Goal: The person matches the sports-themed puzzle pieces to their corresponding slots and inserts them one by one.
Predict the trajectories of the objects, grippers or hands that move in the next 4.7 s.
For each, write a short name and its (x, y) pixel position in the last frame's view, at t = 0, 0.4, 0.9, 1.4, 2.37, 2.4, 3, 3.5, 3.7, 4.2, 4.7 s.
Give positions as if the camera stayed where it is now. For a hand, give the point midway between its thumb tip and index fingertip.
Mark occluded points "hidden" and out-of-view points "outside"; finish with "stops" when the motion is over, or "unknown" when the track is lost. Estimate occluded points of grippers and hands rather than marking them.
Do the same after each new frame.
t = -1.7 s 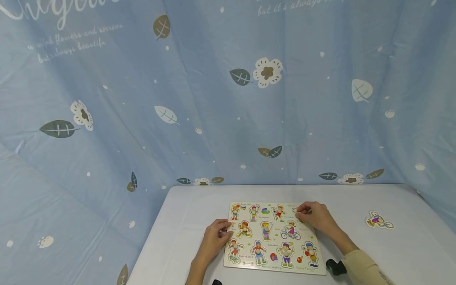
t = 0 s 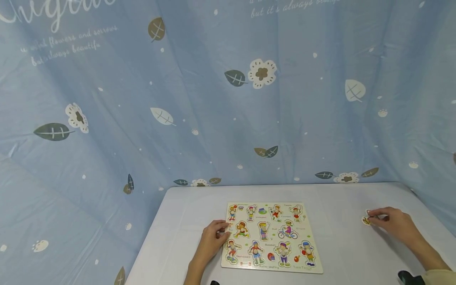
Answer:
cyclist puzzle piece: (373, 219) (372, 218) (372, 218) (372, 219) (364, 223) (363, 223) (344, 225) (324, 226) (318, 227) (304, 228) (290, 231)
right hand: (371, 219) (375, 221) (375, 221) (376, 221) (368, 225) (367, 225) (346, 227) (324, 228) (317, 228) (301, 231) (287, 232)

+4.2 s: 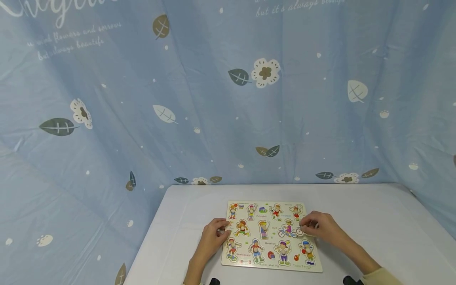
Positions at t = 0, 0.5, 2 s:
cyclist puzzle piece: (304, 227) (290, 229) (288, 229)
right hand: (301, 230) (287, 231) (283, 233)

